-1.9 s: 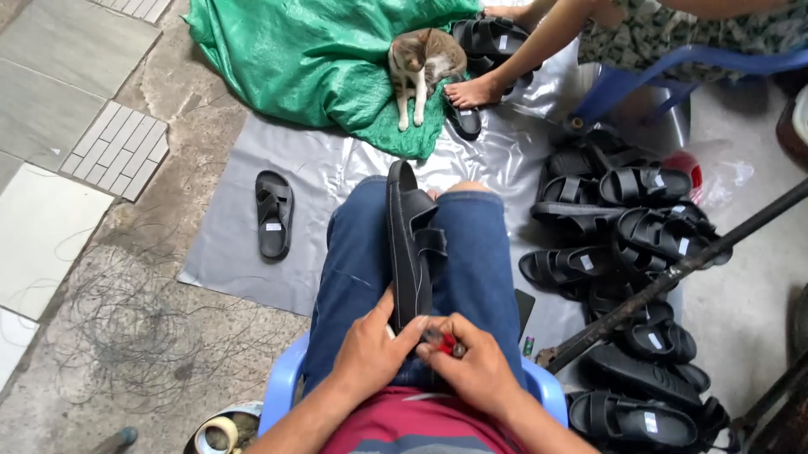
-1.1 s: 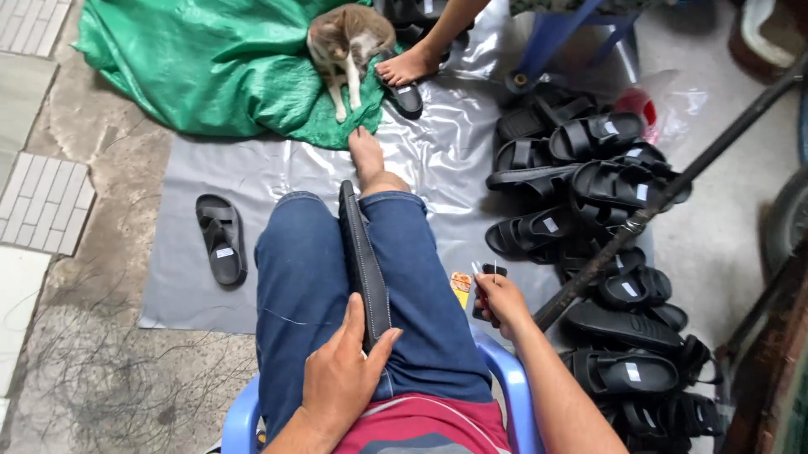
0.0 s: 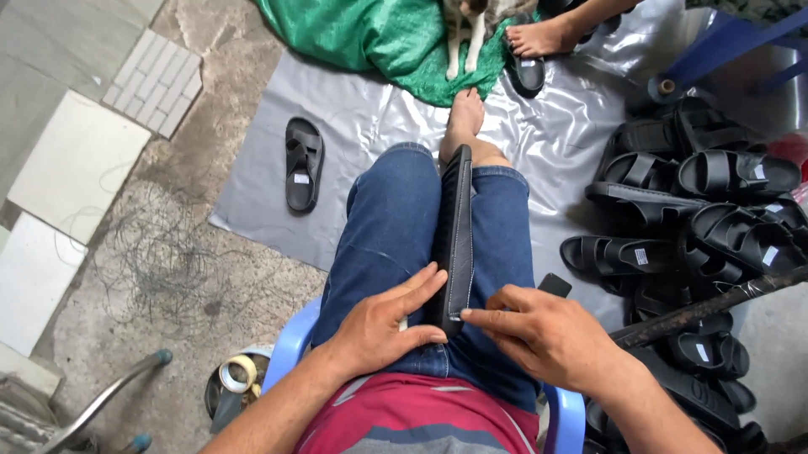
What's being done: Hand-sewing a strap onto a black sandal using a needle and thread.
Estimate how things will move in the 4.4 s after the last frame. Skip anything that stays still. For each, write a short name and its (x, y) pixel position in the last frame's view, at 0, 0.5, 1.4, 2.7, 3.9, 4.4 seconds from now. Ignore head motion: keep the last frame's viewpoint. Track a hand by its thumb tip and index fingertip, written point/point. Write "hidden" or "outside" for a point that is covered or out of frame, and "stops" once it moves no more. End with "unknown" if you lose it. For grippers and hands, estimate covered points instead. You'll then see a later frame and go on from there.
metal sewing awl: (462, 317) (461, 312) (473, 311) (462, 318) hidden (489, 310)
thin sewing thread: hidden hidden hidden (444, 318) (395, 304) (387, 301)
left hand: (440, 340)/(442, 274) (444, 337)/(447, 274) (466, 338)/(464, 273) (424, 335)/(433, 331) (345, 293)/(362, 257) (82, 244)/(82, 233)
right hand: (494, 332)/(462, 314) (499, 333)/(462, 311) (498, 325)/(475, 309) (472, 304)/(473, 312) (724, 279)/(725, 257) (497, 329)/(488, 300)

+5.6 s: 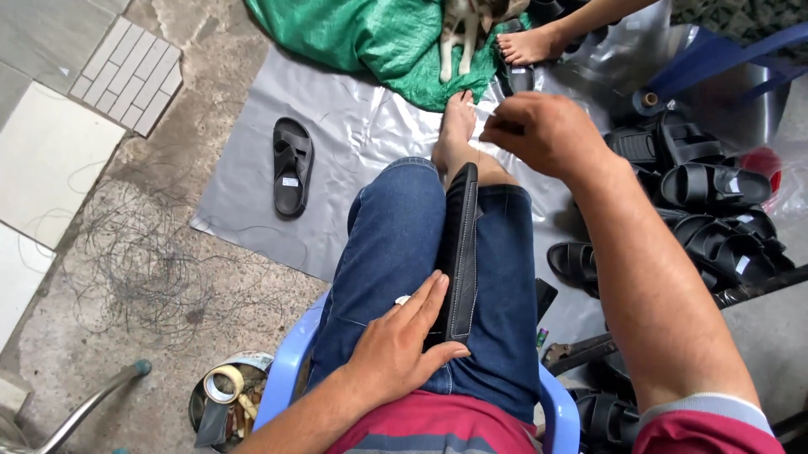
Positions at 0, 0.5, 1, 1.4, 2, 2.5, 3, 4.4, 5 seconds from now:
metal sewing awl: hidden hidden (487, 337) (465, 327) (469, 329) (473, 328) (466, 327) hidden hidden
thin sewing thread: (477, 208) (473, 268) (469, 336) hidden hidden hidden hidden (467, 335) (467, 346)
left hand: (465, 352)/(444, 276) (453, 357)/(441, 279) (448, 359)/(449, 286) (449, 357)/(451, 287) (454, 354)/(457, 286) (462, 353)/(464, 287) (462, 352)/(463, 286) (438, 339)/(472, 314) (459, 346)/(461, 342)
right hand: (487, 135)/(498, 131) (545, 153)/(562, 150) (487, 355)/(482, 336) (491, 360)/(468, 328) (506, 348)/(468, 327) (502, 354)/(475, 324) (495, 337)/(471, 325) (529, 366)/(494, 322) (482, 356)/(477, 347)

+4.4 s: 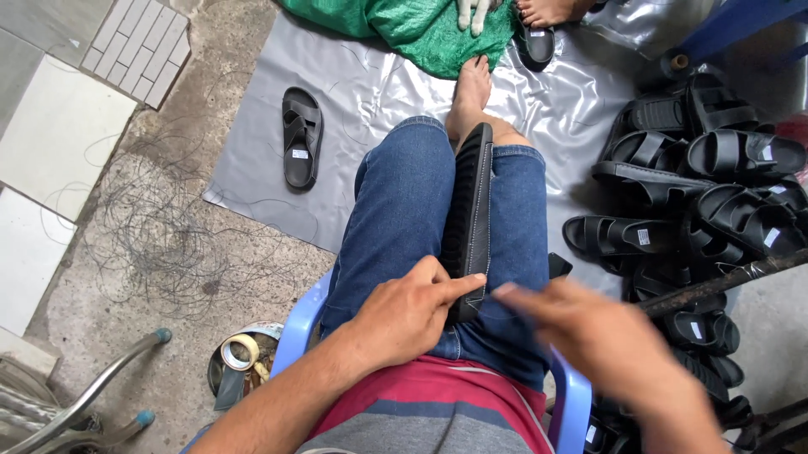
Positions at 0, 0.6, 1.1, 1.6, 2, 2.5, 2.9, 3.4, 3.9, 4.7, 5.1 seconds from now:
metal sewing awl: hidden hidden hidden hidden (469, 334) (485, 282) (495, 289) (500, 293) (479, 300) (473, 290) (481, 291)
thin sewing thread: (476, 300) (476, 310) (479, 320) (484, 316) (457, 330) (470, 335) (460, 319) (448, 301) (401, 294) hidden hidden
left hand: (446, 302)/(482, 278) (468, 309)/(471, 305) (450, 329)/(455, 326) (452, 331)/(460, 328) (450, 327)/(457, 326) (441, 325)/(458, 299) (418, 393)/(426, 409) (436, 306)/(451, 284) (352, 255)/(345, 226) (455, 314)/(461, 254) (470, 313)/(475, 255)
right hand: (540, 332)/(504, 288) (492, 319)/(487, 311) (522, 331)/(532, 346) (521, 316)/(519, 284) (473, 341)/(470, 331) (476, 290)/(477, 283) (475, 289)/(474, 284) (479, 290)/(479, 284) (514, 321)/(484, 294) (510, 307)/(473, 291) (514, 314)/(481, 291)

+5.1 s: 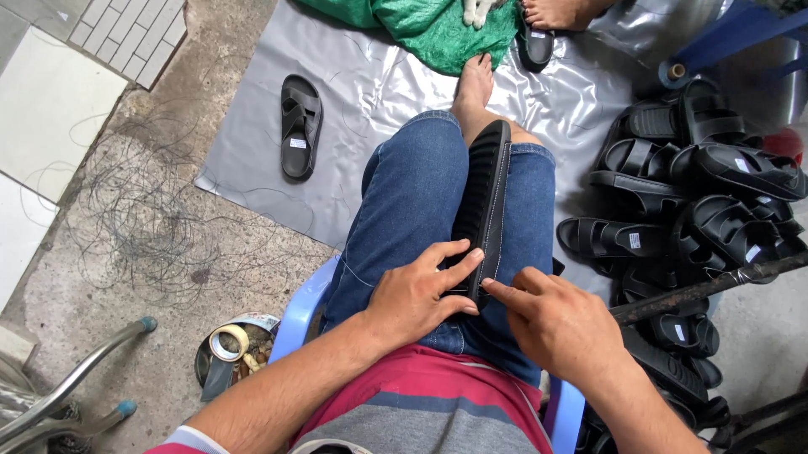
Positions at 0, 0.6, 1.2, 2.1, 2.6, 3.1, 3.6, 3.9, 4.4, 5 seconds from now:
metal sewing awl: (485, 286) (487, 282) (488, 290) (522, 305) (509, 298) (496, 291) (514, 293) (515, 306) (478, 282) (480, 283)
thin sewing thread: hidden hidden hidden (498, 292) (470, 305) (471, 304) (461, 295) (456, 290) (445, 280) hidden
left hand: (475, 308)/(482, 251) (481, 309)/(486, 250) (472, 308)/(481, 305) (483, 299)/(487, 292) (461, 320)/(464, 317) (435, 305)/(447, 267) (448, 332)/(459, 295) (437, 294)/(466, 270) (422, 273)/(430, 232) (465, 305)/(474, 241)
right hand: (517, 310)/(485, 287) (500, 297)/(492, 283) (503, 307)/(488, 287) (514, 325)/(512, 268) (491, 318)/(500, 323) (508, 308)/(508, 274) (491, 292)/(481, 279) (493, 299)/(483, 289) (514, 306)/(480, 278) (514, 303)/(482, 284)

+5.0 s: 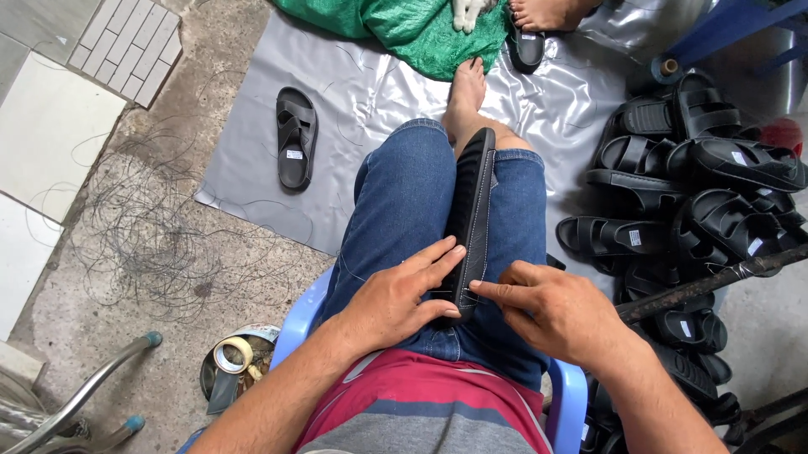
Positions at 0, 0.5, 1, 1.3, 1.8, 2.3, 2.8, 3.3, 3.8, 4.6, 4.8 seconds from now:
metal sewing awl: (472, 289) (475, 288) (485, 289) (483, 293) (480, 294) (532, 298) (491, 299) (493, 296) (496, 293) (516, 304) (505, 302)
thin sewing thread: hidden hidden hidden (447, 312) (463, 297) (505, 306) (478, 305) (489, 309) (460, 303) (455, 296) (429, 291)
left hand: (458, 311)/(464, 248) (467, 309)/(472, 247) (467, 307)/(468, 259) (417, 326)/(422, 326) (452, 307)/(470, 283) (489, 321)/(493, 279) (465, 324)/(467, 320) (455, 332)/(459, 328) (434, 322)/(441, 301) (440, 305)/(464, 277) (382, 272)/(381, 284)
right hand: (507, 307)/(474, 289) (500, 305)/(481, 290) (496, 303)/(490, 290) (501, 310)/(488, 293) (496, 315)/(482, 293) (561, 327)/(531, 289) (494, 312)/(498, 318) (782, 255)/(770, 246) (489, 299)/(486, 287) (495, 293)/(487, 284) (512, 317)/(499, 285)

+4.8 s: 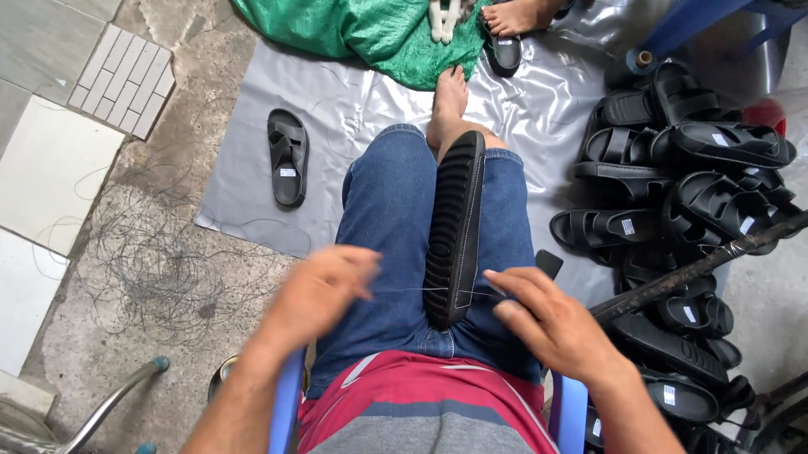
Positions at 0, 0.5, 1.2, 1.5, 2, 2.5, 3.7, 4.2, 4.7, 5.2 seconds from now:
metal sewing awl: (490, 295) (468, 288) (469, 285) (463, 287) (466, 282) (464, 285) (483, 289) (484, 287) (485, 285) (503, 286)
thin sewing thread: (417, 290) (441, 289) (439, 291) (438, 291) (436, 292) (443, 280) (469, 293) (475, 297) (453, 297) (437, 297)
left hand: (370, 274)/(370, 286) (451, 307)/(456, 249) (459, 306)/(463, 246) (455, 306)/(458, 246) (417, 302)/(421, 295) (436, 287)/(441, 271) (456, 306)/(455, 303) (448, 318)/(452, 313) (419, 310)/(423, 287) (447, 320)/(452, 266)
right hand: (497, 309)/(483, 279) (498, 301)/(468, 286) (494, 300)/(470, 286) (484, 300)/(469, 288) (483, 299)/(472, 279) (482, 304)/(469, 283) (484, 291)/(498, 300) (670, 227)/(680, 230) (477, 288)/(476, 281) (476, 279)/(473, 271)

